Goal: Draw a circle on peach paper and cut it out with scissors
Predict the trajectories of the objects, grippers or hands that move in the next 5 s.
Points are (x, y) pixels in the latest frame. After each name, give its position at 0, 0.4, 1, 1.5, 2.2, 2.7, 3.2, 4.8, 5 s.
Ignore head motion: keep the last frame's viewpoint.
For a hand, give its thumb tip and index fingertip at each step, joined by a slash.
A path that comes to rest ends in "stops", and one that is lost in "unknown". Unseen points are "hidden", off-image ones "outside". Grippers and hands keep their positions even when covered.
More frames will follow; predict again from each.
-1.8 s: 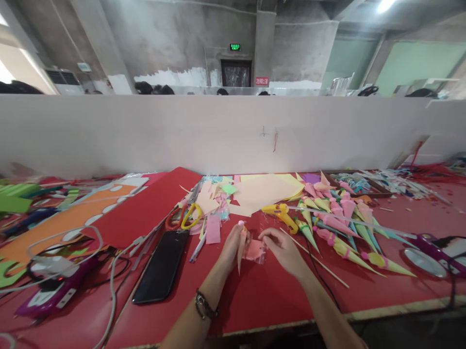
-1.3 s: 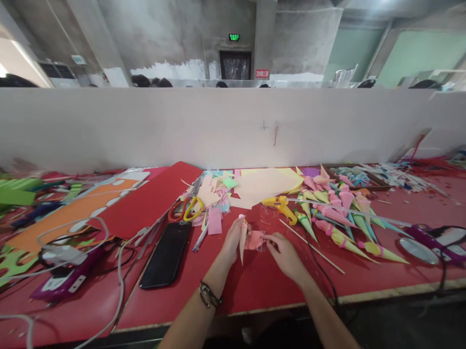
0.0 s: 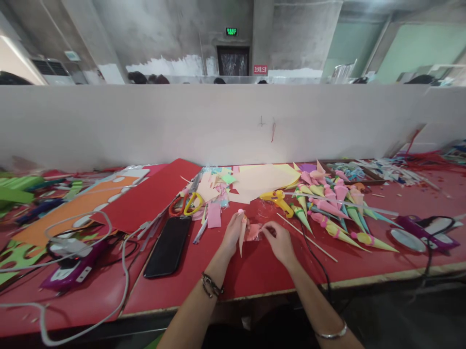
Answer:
peach paper cone: (242, 233) (241, 232) (238, 232) (234, 231) (229, 232) (228, 225) (229, 218) (241, 222) (245, 224)
small clear bag of pink decorations: (253, 232) (254, 233) (253, 234) (251, 234) (245, 230) (245, 230) (243, 223) (254, 223) (254, 223)
left hand: (244, 211)/(246, 220) (242, 210)/(247, 213) (239, 210)/(244, 211) (233, 210)/(239, 211) (227, 210)/(234, 211) (227, 203)/(233, 206) (225, 197)/(232, 200) (238, 199)/(246, 209) (241, 200)/(250, 214)
right hand: (264, 228)/(263, 231) (267, 226)/(265, 222) (263, 230)/(261, 226) (263, 228)/(258, 228) (245, 222)/(242, 226) (245, 212)/(238, 212) (244, 218)/(246, 223) (253, 211)/(249, 212) (256, 209)/(250, 208)

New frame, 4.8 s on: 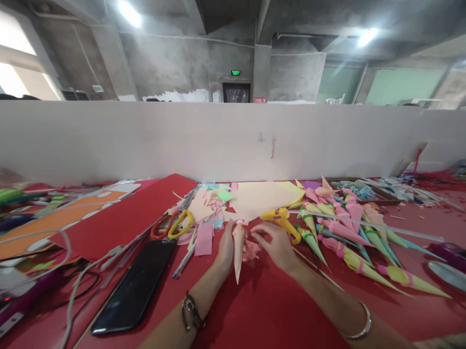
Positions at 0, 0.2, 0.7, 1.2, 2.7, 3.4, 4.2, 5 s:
peach paper cone: (238, 249) (243, 252) (248, 253) (249, 253) (246, 256) (235, 245) (232, 244) (235, 247)
left hand: (235, 219)/(245, 232) (239, 220)/(250, 238) (245, 225)/(252, 227) (247, 224)/(250, 223) (248, 224)/(252, 225) (232, 218)/(239, 225) (231, 217)/(235, 220) unknown
right hand: (253, 233)/(249, 236) (256, 231)/(249, 230) (253, 236)/(247, 235) (250, 239)/(245, 239) (251, 239)/(249, 238) (258, 245)/(255, 249) (255, 247)/(252, 246) (253, 233)/(254, 233)

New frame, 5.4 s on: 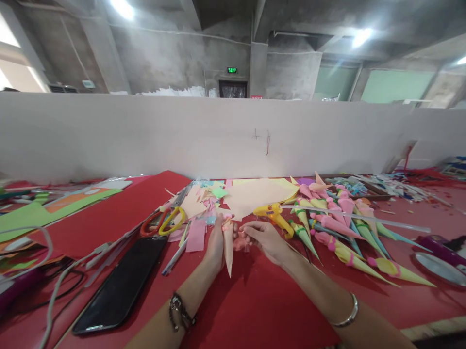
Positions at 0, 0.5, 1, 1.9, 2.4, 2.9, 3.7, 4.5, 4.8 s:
peach paper cone: (228, 245) (235, 245) (235, 245) (235, 246) (235, 246) (236, 246) (239, 248) stops
left hand: (225, 213)/(236, 228) (231, 218)/(242, 223) (230, 217)/(242, 226) (230, 217)/(242, 226) (231, 217)/(242, 226) (231, 217)/(242, 225) (235, 217)/(247, 223) stops
right hand: (244, 229)/(242, 231) (248, 223)/(243, 223) (249, 224)/(245, 221) (250, 222)/(251, 225) (249, 223)/(249, 223) (246, 227)/(246, 225) (241, 234)/(237, 233) stops

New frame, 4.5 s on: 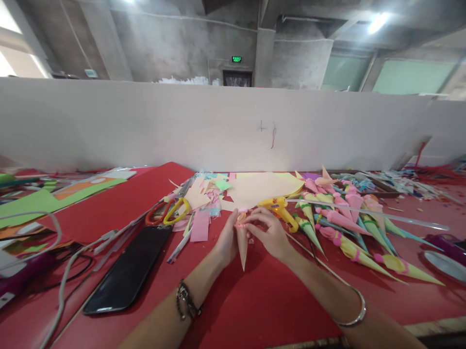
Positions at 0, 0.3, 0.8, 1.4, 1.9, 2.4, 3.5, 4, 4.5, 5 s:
peach paper cone: (242, 238) (242, 240) (241, 239) (227, 231) (228, 233) (231, 234) stops
left hand: (240, 209)/(251, 216) (241, 209)/(251, 216) (240, 209)/(251, 216) (222, 206)/(229, 208) (225, 208)/(231, 211) (232, 208)/(237, 220) (237, 210)/(240, 220) stops
right hand: (245, 225)/(242, 225) (245, 226)/(242, 226) (245, 225)/(241, 226) (258, 231)/(254, 233) (249, 235)/(246, 235) (253, 235)/(247, 239) (258, 232)/(253, 235) (255, 238)/(251, 238) (257, 221)/(254, 225) (249, 227)/(247, 228)

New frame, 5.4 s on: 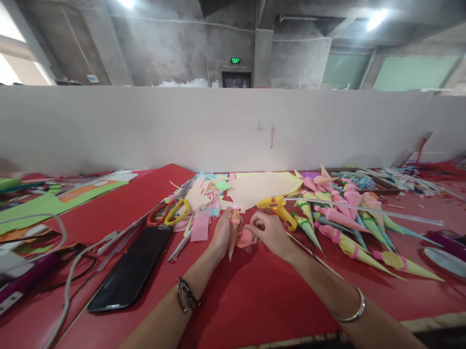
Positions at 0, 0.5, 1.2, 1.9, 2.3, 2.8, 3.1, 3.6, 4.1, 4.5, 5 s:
peach paper cone: (234, 234) (233, 234) (236, 234) (236, 236) (237, 237) (241, 240) stops
left hand: (235, 207)/(238, 220) (236, 206)/(239, 221) (235, 206)/(242, 218) (238, 207)/(242, 218) (238, 208)/(244, 220) (240, 211)/(248, 221) stops
right hand: (245, 226)/(250, 230) (249, 222)/(245, 230) (254, 216)/(248, 215) (252, 218)/(249, 220) (250, 219)/(248, 222) (248, 222)/(244, 223) (246, 224)/(242, 224) (244, 226)/(240, 226) (244, 225)/(242, 224) stops

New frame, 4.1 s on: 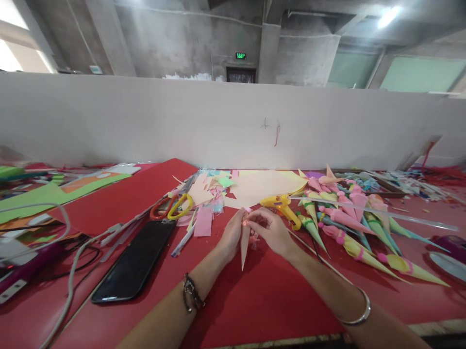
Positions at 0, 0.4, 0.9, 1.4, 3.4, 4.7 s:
peach paper cone: (245, 238) (245, 238) (243, 237) (232, 229) (237, 230) (238, 231)
small clear bag of pink decorations: (253, 239) (253, 239) (253, 239) (247, 232) stops
left hand: (247, 208)/(253, 219) (248, 209)/(253, 216) (246, 207)/(251, 216) (229, 206)/(231, 209) (239, 203)/(242, 212) (236, 203)/(243, 213)
right hand: (248, 222)/(246, 221) (248, 222)/(246, 220) (251, 221)/(248, 219) (257, 235)/(257, 240) (253, 214)/(250, 216) (255, 213)/(249, 220)

